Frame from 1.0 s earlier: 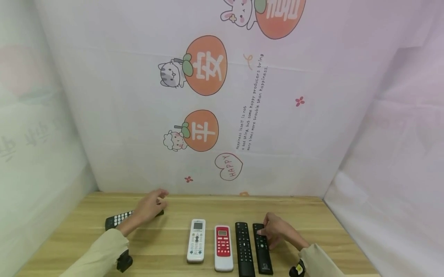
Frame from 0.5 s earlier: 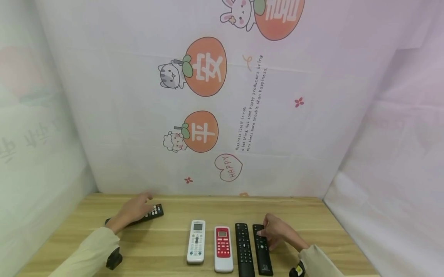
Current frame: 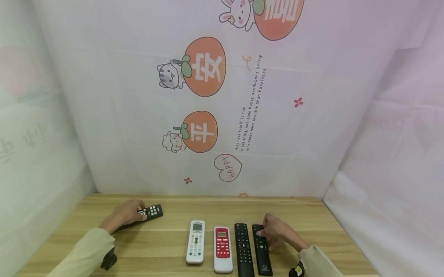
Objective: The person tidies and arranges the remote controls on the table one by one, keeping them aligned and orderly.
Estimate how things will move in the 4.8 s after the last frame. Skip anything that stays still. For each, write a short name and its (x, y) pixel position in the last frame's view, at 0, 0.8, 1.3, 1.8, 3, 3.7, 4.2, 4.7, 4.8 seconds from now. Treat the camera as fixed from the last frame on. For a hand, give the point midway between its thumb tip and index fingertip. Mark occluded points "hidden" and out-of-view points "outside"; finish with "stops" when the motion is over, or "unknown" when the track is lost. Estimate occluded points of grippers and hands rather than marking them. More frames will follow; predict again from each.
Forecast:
black remote control with white buttons: (135, 221) (137, 226) (138, 226) (138, 225) (169, 225) (171, 240) (172, 242) stops

